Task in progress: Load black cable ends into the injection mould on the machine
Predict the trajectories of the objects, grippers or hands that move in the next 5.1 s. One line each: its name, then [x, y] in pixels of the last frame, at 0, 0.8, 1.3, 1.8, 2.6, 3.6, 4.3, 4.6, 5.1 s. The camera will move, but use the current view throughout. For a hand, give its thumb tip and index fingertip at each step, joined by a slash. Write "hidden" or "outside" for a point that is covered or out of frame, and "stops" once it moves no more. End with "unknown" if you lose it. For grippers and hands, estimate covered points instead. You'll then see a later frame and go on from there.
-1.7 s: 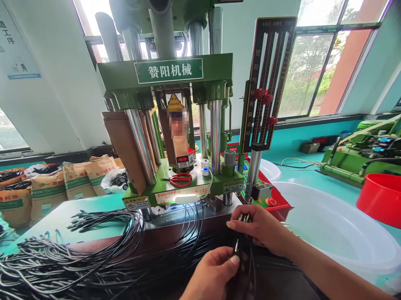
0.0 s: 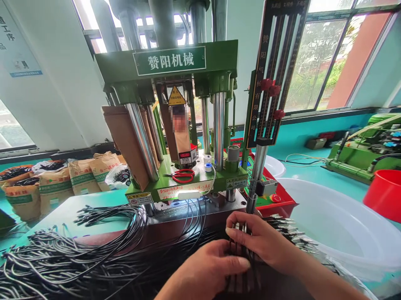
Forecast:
bunch of black cables with metal plugs: [238, 246] [228, 249] [223, 251] [231, 253] [231, 255] [236, 259] [232, 256] stops
long metal plug-holder bar: hidden hidden [206, 209] [242, 231] [248, 239] [242, 243] [244, 244] [243, 244] [242, 247]
right hand: [227, 229]/[229, 234] [200, 211]/[194, 212] [213, 215]/[210, 211] [249, 236]/[243, 231] [255, 244]/[245, 239] [250, 251]/[241, 240] [253, 247]/[243, 241] [252, 249]/[241, 242] [251, 250]/[239, 242]

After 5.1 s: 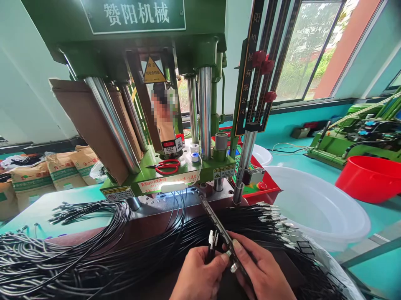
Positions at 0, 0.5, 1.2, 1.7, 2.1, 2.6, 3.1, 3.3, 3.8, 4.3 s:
bunch of black cables with metal plugs: [214, 249] [212, 243] [210, 248] [209, 248] [206, 246] [206, 249] [205, 248] [188, 245] [198, 242] [202, 244]
long metal plug-holder bar: [226, 238] [230, 238] [225, 237] [225, 240] [230, 241] [228, 240] [227, 242] [233, 242] [228, 245] [227, 246]
left hand: [232, 249]/[223, 265] [221, 245]/[219, 251] [224, 242]/[219, 255] [223, 246]/[220, 254] [217, 240]/[214, 248] [220, 242]/[215, 254] [218, 241]/[216, 252] [199, 233]/[198, 239] [210, 238]/[205, 248] [212, 239]/[208, 253]
right hand: [234, 242]/[223, 233] [237, 243]/[228, 233] [236, 245]/[226, 237] [235, 248]/[227, 237] [241, 249]/[231, 239] [239, 250]/[228, 240] [238, 253]/[228, 240] [245, 253]/[234, 240] [242, 258]/[229, 247] [241, 257]/[228, 246]

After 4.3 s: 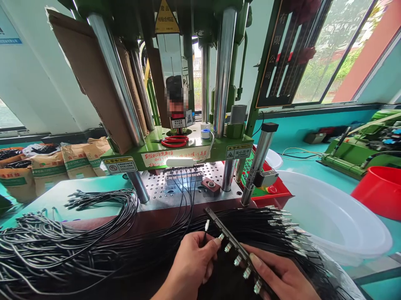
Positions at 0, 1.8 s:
bunch of black cables with metal plugs: [210, 240] [212, 260]
long metal plug-holder bar: [235, 244] [229, 254]
left hand: [221, 236]/[215, 249] [211, 242]/[213, 257]
right hand: [250, 257]/[236, 245] [247, 267]/[230, 258]

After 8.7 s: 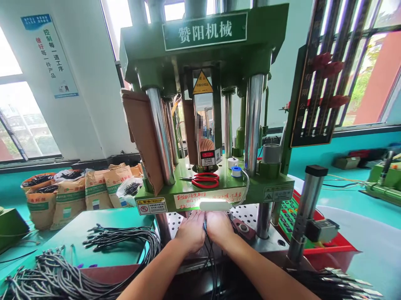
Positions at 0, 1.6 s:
bunch of black cables with metal plugs: [211, 254] [223, 253]
left hand: [204, 227]/[206, 213] [222, 218]/[221, 212]
right hand: [208, 217]/[209, 216] [223, 216]/[219, 215]

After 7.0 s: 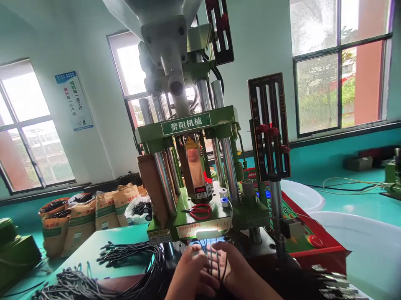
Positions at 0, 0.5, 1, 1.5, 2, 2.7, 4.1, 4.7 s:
bunch of black cables with metal plugs: [213, 262] [199, 277] [201, 261] [201, 261] [201, 261] [201, 269] [208, 258] [208, 258]
left hand: [208, 256]/[204, 250] outside/[208, 289] outside/[194, 297] [186, 299]/[190, 298] outside/[192, 299] outside/[193, 288] outside outside
right hand: [214, 246]/[210, 247] [206, 250]/[207, 249] outside/[219, 284] [214, 290]/[213, 293] [217, 295]/[223, 299] [220, 287]/[220, 288] unknown

